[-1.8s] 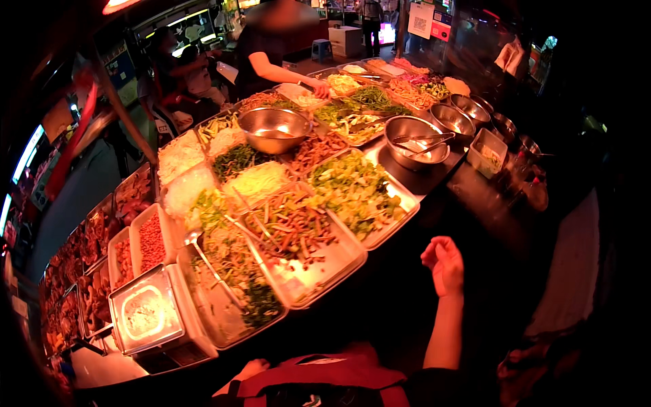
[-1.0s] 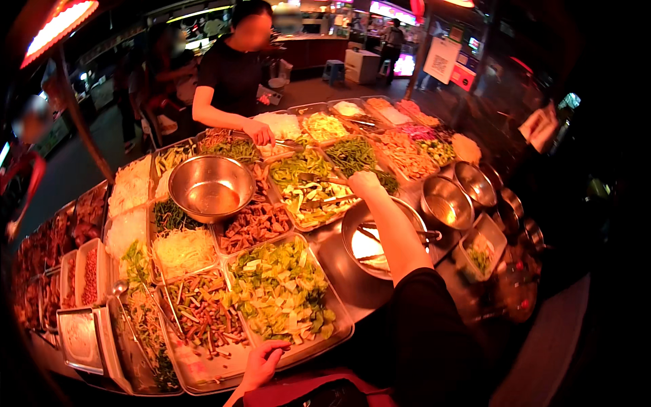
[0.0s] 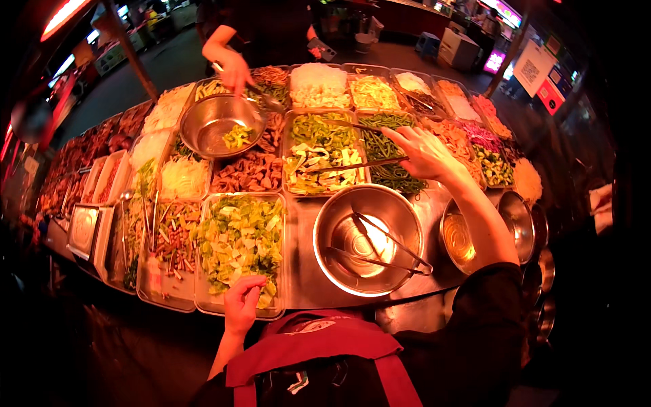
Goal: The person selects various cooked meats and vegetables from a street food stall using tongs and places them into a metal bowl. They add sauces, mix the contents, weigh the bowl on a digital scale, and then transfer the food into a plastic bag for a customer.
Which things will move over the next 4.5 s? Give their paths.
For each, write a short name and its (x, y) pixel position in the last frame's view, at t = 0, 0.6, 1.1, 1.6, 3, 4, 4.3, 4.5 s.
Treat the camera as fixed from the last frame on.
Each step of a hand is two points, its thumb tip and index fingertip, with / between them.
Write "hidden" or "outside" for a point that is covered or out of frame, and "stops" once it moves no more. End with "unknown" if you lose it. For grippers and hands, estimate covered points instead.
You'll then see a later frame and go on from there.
long metal tongs: (364, 146) (345, 178) (371, 162) (357, 167) (254, 216) (246, 241) (262, 216) (260, 217)
left hand: (257, 288)/(262, 281) (251, 287)/(256, 280) (253, 291)/(259, 285) (254, 289)/(260, 283) (195, 319)/(196, 314) (194, 310)/(194, 305) stops
right hand: (404, 162)/(393, 136) (376, 172)/(371, 166) (407, 161)/(405, 148) (398, 166)/(390, 148) (288, 205)/(279, 197) (286, 236)/(273, 230) (299, 215)/(293, 204) (300, 217)/(289, 198)

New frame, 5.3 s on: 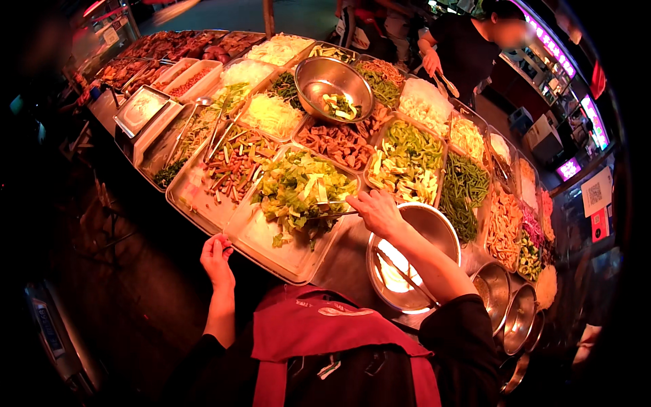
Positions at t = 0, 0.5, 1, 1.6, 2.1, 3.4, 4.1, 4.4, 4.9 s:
long metal tongs: (336, 209) (345, 187) (334, 178) (323, 164) (312, 164) (302, 196) (343, 186) (318, 244) (328, 207)
right hand: (364, 210)/(352, 199) (374, 198)/(367, 185) (365, 191)/(362, 182) (367, 179)/(358, 160) (343, 163)/(339, 163) (346, 198)/(337, 191) (384, 206)/(375, 184) (356, 245)/(342, 225) (364, 218)/(355, 205)

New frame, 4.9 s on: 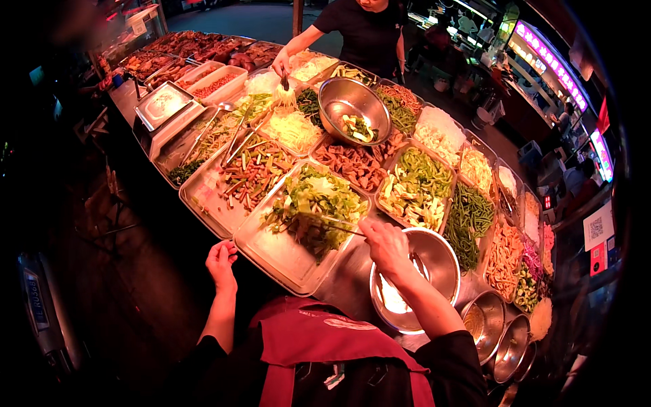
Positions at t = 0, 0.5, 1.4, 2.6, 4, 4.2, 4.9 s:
long metal tongs: (338, 224) (354, 205) (350, 218) (397, 185) (325, 231) (333, 229) (355, 193)
right hand: (372, 237)/(363, 224) (389, 228)/(384, 209) (379, 215)/(364, 210) (410, 231)/(419, 201) (361, 245)/(356, 233) (376, 247)/(369, 234) (393, 211)/(389, 201)

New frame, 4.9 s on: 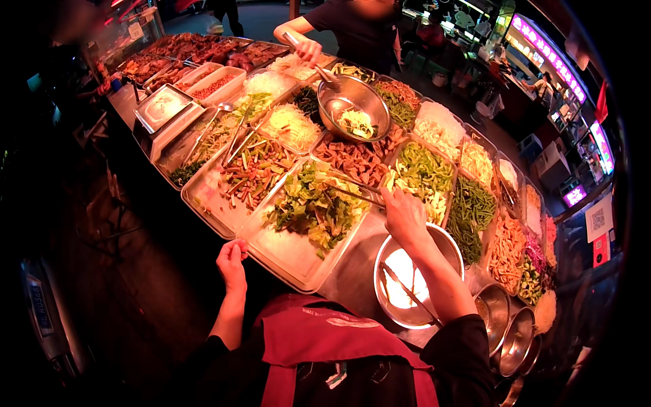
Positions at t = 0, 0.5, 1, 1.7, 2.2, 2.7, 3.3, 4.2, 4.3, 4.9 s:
long metal tongs: (356, 189) (395, 184) (378, 175) (449, 201) (437, 209) (447, 214) (467, 215) (509, 244) (505, 240) (493, 304)
left hand: (236, 244)/(240, 241) (240, 242)/(244, 239) (238, 241)/(243, 240) (273, 247)/(273, 237) (279, 247)/(280, 239) (278, 247)/(279, 240) (276, 245)/(278, 240) (277, 241)/(279, 235) (299, 195)/(301, 190) (324, 120)/(323, 122)
right hand: (394, 206)/(390, 196) (417, 211)/(420, 194) (392, 193)/(386, 177) (430, 240)/(439, 220) (418, 254)/(431, 228) (425, 255)/(436, 233) (438, 250)/(450, 232) (485, 259)/(483, 244) (481, 257)/(481, 245) (455, 317)/(472, 312)

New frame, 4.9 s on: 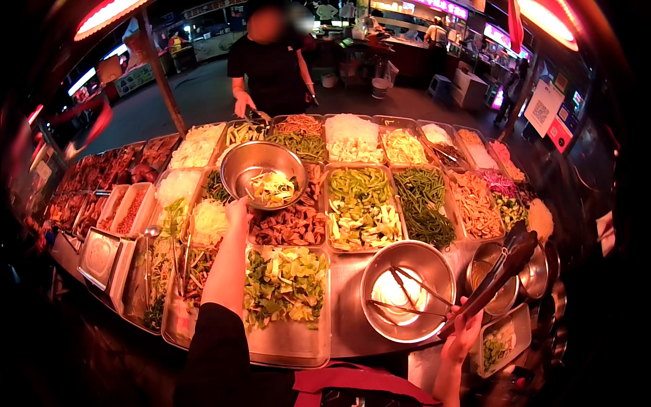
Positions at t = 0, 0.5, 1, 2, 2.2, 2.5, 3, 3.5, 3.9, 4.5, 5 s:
long metal tongs: (490, 283) (455, 253) (391, 248) (191, 303) (187, 297) (184, 301) (221, 285) (224, 271) (238, 281) stops
steel mixing bowl with vegetables: (262, 175) (241, 188) (93, 250) (83, 251) (83, 251) (83, 251) (83, 251) (83, 251) (83, 251) (87, 248) (140, 370)
left hand: (243, 198)/(244, 199) (216, 222)/(220, 218) (98, 261)/(98, 259) (119, 294)/(119, 295) (116, 295)/(113, 293) (150, 332)/(151, 330) (200, 377)/(203, 383) (189, 374)/(191, 377) (171, 366)/(173, 370) (160, 375)/(160, 376) (168, 363)/(172, 366)
right hand: (461, 315)/(475, 295) (434, 289)/(446, 268) (375, 288)/(396, 258) (197, 335)/(224, 306) (193, 331)/(220, 302) (193, 339)/(217, 311) (220, 313)/(242, 285) (244, 301)/(254, 280) (159, 285)/(166, 283) (109, 259)/(112, 260) (189, 396)/(189, 391)

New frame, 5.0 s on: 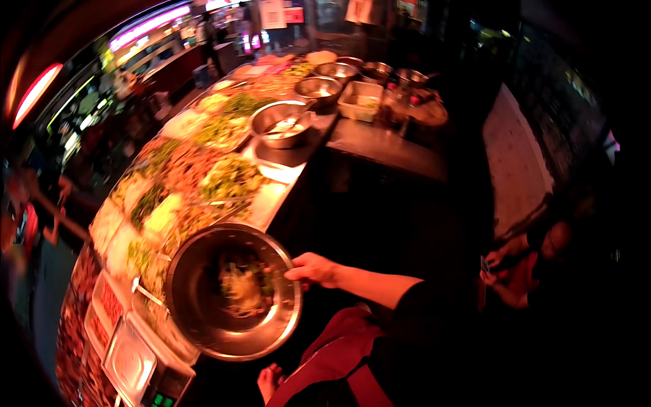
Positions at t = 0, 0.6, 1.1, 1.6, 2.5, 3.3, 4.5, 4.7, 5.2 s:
steel mixing bowl with vegetables: (234, 292) (397, 198) (368, 148) (379, 133) (375, 133) (371, 135) (366, 140) (362, 142) (365, 135)
dark sauce bottle with red cap: hidden (428, 115) (417, 125) (426, 99) (408, 118) (393, 109) stops
sauce bottle with green cap: hidden (406, 109) (406, 109) (406, 109) (406, 109) (416, 92) (412, 112) stops
clear bottle with red cap: hidden (397, 105) (397, 105) (397, 105) (397, 105) (397, 105) (397, 105) (397, 105) (392, 88)
left hand: (270, 368)/(275, 368) (347, 232)/(349, 231) (339, 169)/(341, 170) (356, 152)/(357, 153) (356, 153)/(356, 155) (352, 156)/(353, 158) stops
right hand: (288, 276)/(284, 280) (429, 210)/(429, 215) (406, 132)/(421, 126) (425, 113)/(417, 107) (399, 129)/(406, 116) (411, 106)/(404, 97) (404, 131)/(409, 117) (419, 118)/(418, 114) (394, 96)/(389, 84)

